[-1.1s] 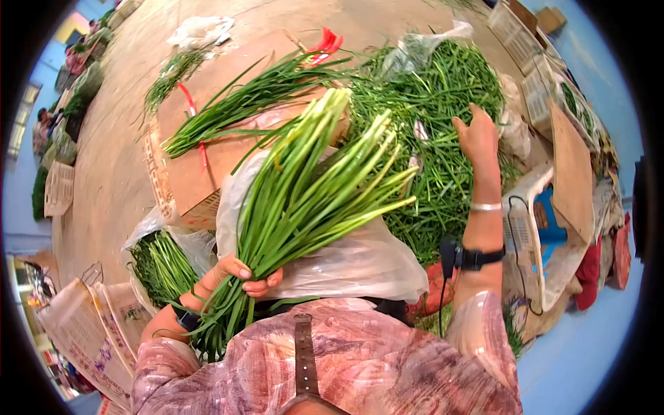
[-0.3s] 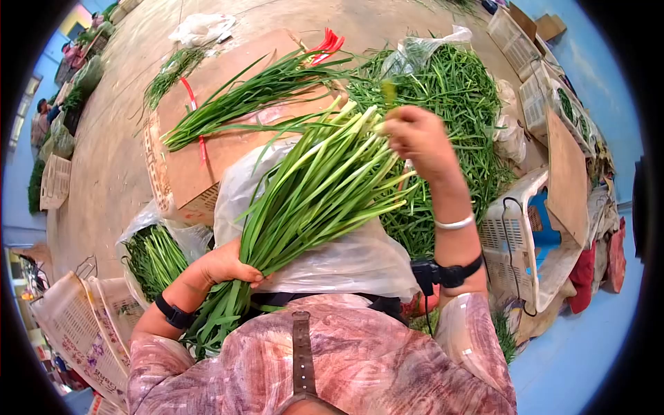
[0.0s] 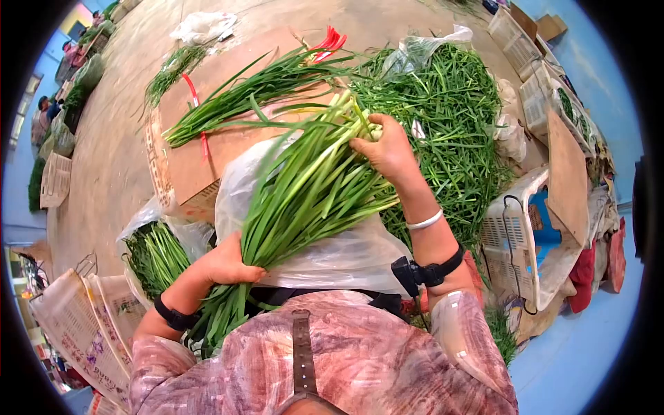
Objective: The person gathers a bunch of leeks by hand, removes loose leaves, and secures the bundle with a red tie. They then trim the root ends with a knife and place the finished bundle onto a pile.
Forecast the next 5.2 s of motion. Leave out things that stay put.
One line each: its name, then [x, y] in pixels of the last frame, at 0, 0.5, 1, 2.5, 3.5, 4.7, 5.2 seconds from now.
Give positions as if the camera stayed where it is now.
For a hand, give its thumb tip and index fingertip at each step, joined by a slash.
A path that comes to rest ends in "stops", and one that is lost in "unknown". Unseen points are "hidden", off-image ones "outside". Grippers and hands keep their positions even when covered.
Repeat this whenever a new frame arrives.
large bunch of green leeks: [299, 197] [300, 185] [299, 181] [311, 183] [309, 193] [297, 163] [302, 173]
left hand: [263, 271]/[275, 242] [254, 254]/[264, 223] [258, 253]/[268, 231] [262, 254]/[271, 209] [256, 251]/[266, 204] [218, 196]/[230, 157] [230, 206]/[244, 168]
right hand: [353, 138]/[374, 112] [394, 129]/[391, 116] [451, 118]/[466, 100] [402, 129]/[398, 122] [397, 158]/[390, 147] [450, 150]/[448, 145] [379, 158]/[378, 149]

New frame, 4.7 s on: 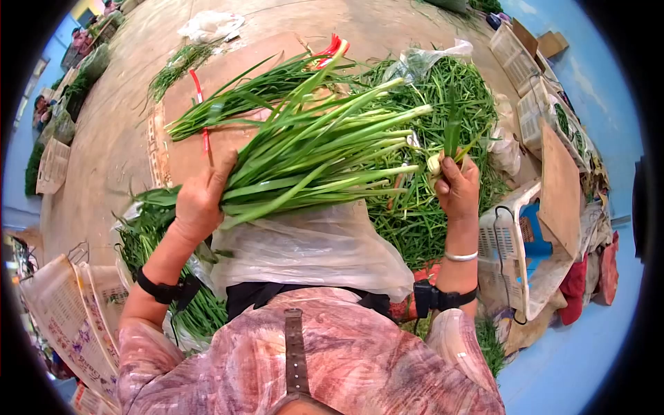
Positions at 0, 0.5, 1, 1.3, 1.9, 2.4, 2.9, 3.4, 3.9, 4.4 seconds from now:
large bunch of green leeks: [296, 161] [300, 171] [298, 180] [297, 185] [290, 192] [299, 191] [302, 190] [296, 193] [280, 196] [264, 199]
left hand: [217, 188]/[232, 150] [228, 199]/[244, 162] [230, 204]/[252, 172] [234, 201]/[263, 180] [230, 210]/[250, 180] [231, 214]/[261, 190] stops
right hand: [442, 155]/[440, 150] [374, 161]/[373, 152] [446, 161]/[445, 161] [372, 138]/[382, 116] [385, 126]/[369, 128] [386, 124]/[379, 122] [414, 146]/[423, 126] [424, 127]/[420, 125] [327, 157]/[319, 131] [375, 88]/[377, 69]

